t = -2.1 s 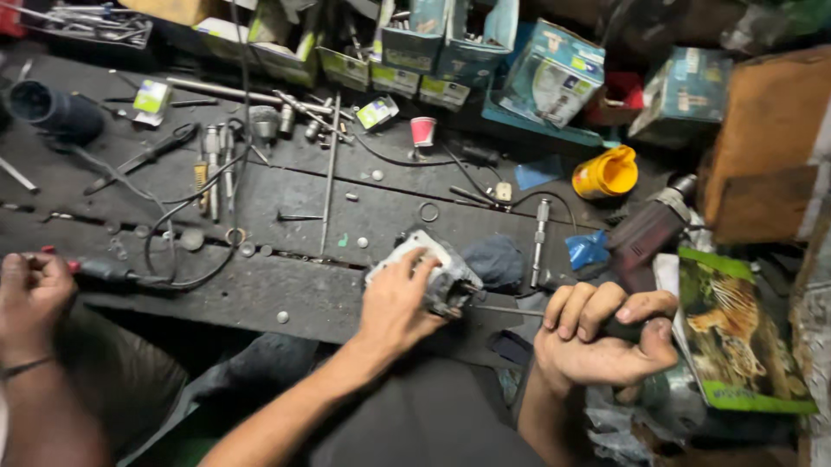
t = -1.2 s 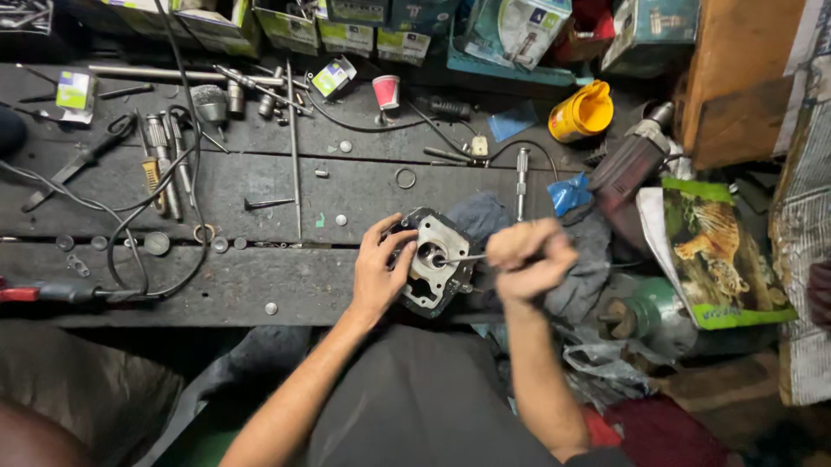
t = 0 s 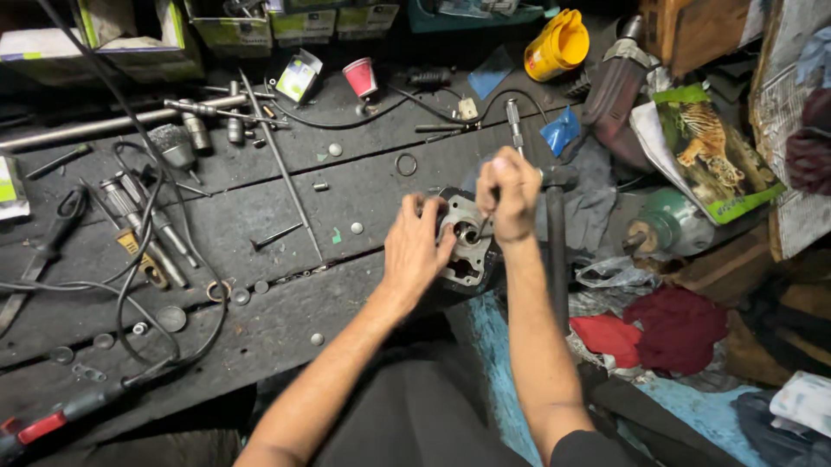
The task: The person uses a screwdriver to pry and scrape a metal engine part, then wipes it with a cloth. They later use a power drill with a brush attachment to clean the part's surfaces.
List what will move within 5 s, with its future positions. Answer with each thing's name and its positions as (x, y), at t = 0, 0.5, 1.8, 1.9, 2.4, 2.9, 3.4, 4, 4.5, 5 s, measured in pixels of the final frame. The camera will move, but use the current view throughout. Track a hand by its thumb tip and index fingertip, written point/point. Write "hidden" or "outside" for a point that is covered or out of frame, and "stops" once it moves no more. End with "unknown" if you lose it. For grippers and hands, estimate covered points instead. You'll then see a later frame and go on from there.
metal engine cylinder head: (460, 243) (466, 249) (470, 247) (468, 249) (443, 247) (460, 248) (470, 249) (472, 258) stops
green-handled screwdriver: (492, 208) (506, 233) (537, 249) (515, 253) (491, 246) (504, 181) outside (518, 18) stops
blue-grey cloth: (473, 182) (473, 182) (473, 182) (473, 182) (473, 182) (473, 182) (473, 182) (368, 128) (487, 185) (535, 208)
left hand: (449, 230)/(440, 205) (476, 206)/(475, 198) (464, 199)/(459, 191) (461, 196)/(458, 188) (371, 212)/(338, 198) (373, 239)/(357, 224) (418, 222)/(410, 208) (331, 154)/(343, 142) (434, 212)/(440, 204) (363, 205)/(427, 170)
right hand: (498, 161)/(495, 185) (524, 229)/(520, 251) (608, 243)/(583, 266) (567, 260)/(561, 273) (542, 261)/(530, 268) (550, 145)/(538, 171) outside (511, 99)/(516, 86) (482, 195)/(473, 165) (521, 224)/(522, 208)

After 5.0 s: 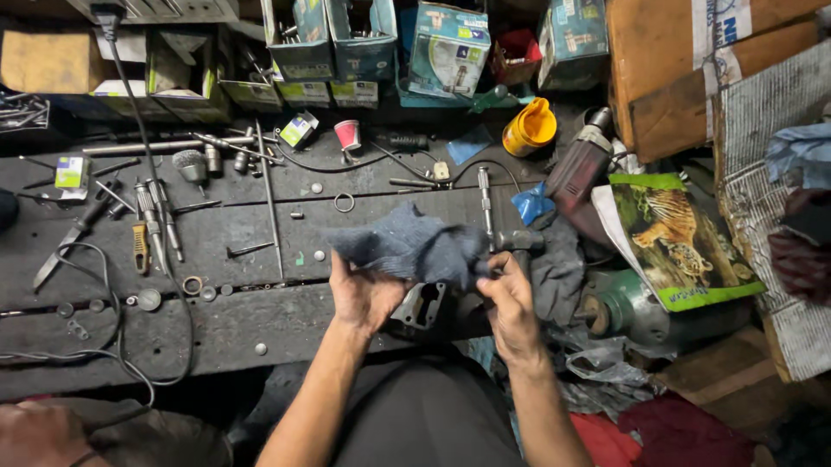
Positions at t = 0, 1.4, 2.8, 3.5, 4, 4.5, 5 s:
blue-grey cloth: (413, 246) (420, 279) (373, 278) (450, 245) (487, 248) (489, 290) (521, 284)
left hand: (331, 241)/(397, 220) (406, 248)/(408, 222) (337, 224)/(345, 191) (420, 238)/(440, 257) (419, 237)/(496, 280) (404, 263)/(495, 295) (374, 262)/(479, 269)
right hand: (485, 285)/(488, 270) (520, 303)/(482, 237) (480, 281)/(466, 268) (528, 294)/(484, 257) (479, 305)/(511, 252) (526, 257)/(503, 274) (590, 262)/(556, 252)

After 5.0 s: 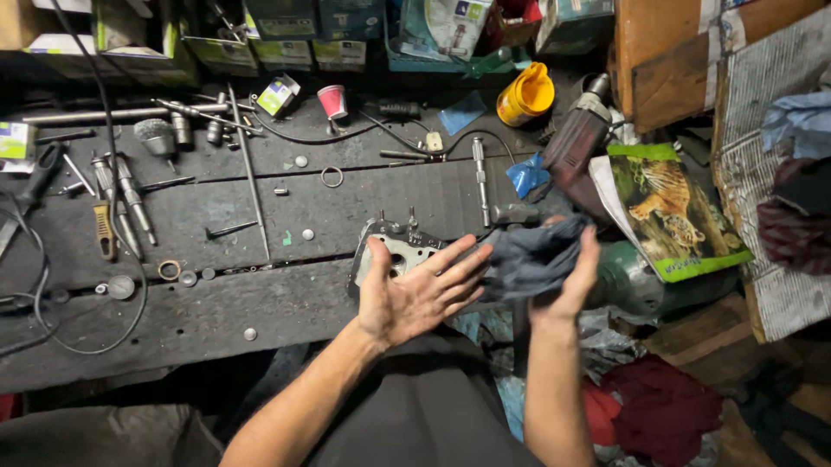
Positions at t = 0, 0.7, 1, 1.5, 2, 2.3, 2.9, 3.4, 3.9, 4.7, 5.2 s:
blue-grey cloth: (532, 259) (457, 246) (479, 196) (553, 199) (536, 216) (507, 332) hidden hidden hidden hidden hidden
left hand: (369, 238)/(476, 243) (401, 308)/(423, 184) (494, 277)/(434, 179) (327, 245)/(424, 222) (334, 243)/(407, 217) (353, 243)/(387, 252) (339, 224)/(410, 212) (358, 233)/(418, 226) (353, 250)/(392, 246) (363, 243)/(393, 241) (381, 250)/(408, 249)
right hand: (586, 233)/(552, 224) (430, 319)/(453, 282) (420, 328)/(430, 277) (599, 210)/(573, 173) (573, 233)/(548, 207) (573, 297)/(566, 293) (458, 342)/(459, 331) (439, 365)/(437, 360) (422, 346)/(419, 343) (431, 374)/(427, 374) (433, 376)/(427, 375)

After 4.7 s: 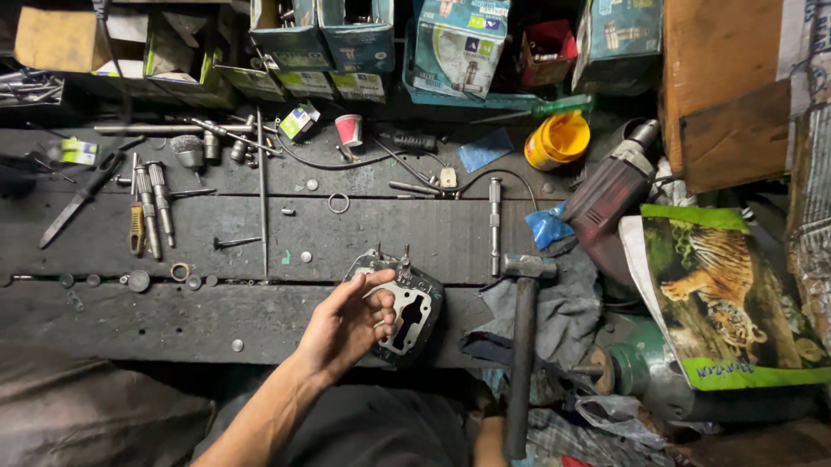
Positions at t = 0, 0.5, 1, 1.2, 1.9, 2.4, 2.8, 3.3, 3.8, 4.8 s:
left hand: (358, 276)/(393, 277) (378, 285)/(409, 288) (380, 288)/(410, 289) (377, 290)/(408, 291) (294, 244)/(321, 237) (348, 272)/(373, 270) (348, 248)/(373, 242) (326, 238)/(352, 231) (326, 242)/(350, 235) (397, 334)/(377, 280)
right hand: (441, 419)/(438, 417) (442, 421)/(439, 418) (439, 428)/(434, 427) (449, 420)/(445, 419) (453, 377)/(453, 367) (431, 426)/(426, 422) (478, 353)/(477, 344) (502, 316)/(504, 308) (504, 309)/(507, 298) (452, 289)/(452, 271)

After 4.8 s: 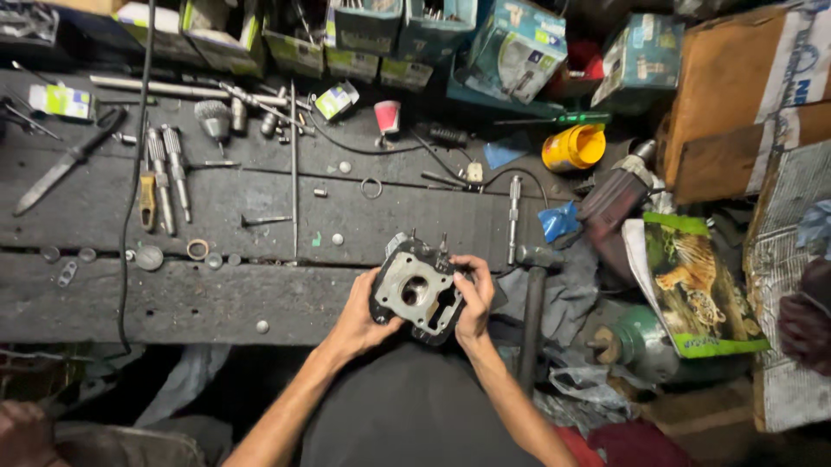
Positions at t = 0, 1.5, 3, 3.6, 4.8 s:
metal engine cylinder head: (418, 291) (442, 286) (427, 280) (417, 280) (413, 283)
left hand: (403, 316)/(386, 264) (410, 306)/(405, 258) (416, 246)/(413, 224) (361, 255)/(383, 230) (353, 282)/(376, 279)
right hand: (458, 275)/(458, 258) (474, 214)/(473, 240) (353, 461)/(322, 422) (480, 236)/(476, 227) (440, 332)/(424, 340)

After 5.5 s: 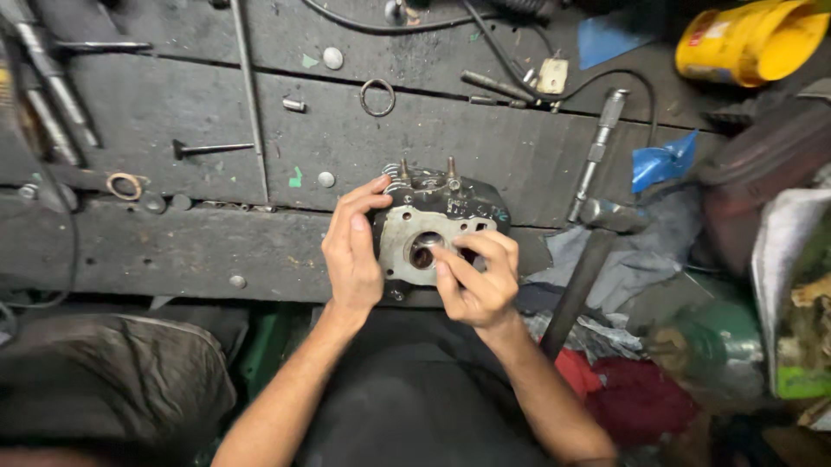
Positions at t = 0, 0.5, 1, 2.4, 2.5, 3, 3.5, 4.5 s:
metal engine cylinder head: (435, 240) (437, 223) (435, 212) (435, 225) (435, 226) (429, 218) (435, 208) (441, 221)
left hand: (358, 211)/(384, 200) (357, 183)/(390, 170) (365, 167)/(394, 155) (382, 207)/(400, 157) (410, 264)/(393, 183) (399, 275)/(381, 213) (399, 264)/(380, 208) (402, 269)/(385, 214)
right hand: (447, 261)/(441, 250) (435, 224)/(434, 218) (470, 206)/(478, 177) (487, 193)/(481, 179) (488, 195)/(483, 183) (467, 210)/(443, 215) (444, 228)/(437, 229) (499, 214)/(481, 210)

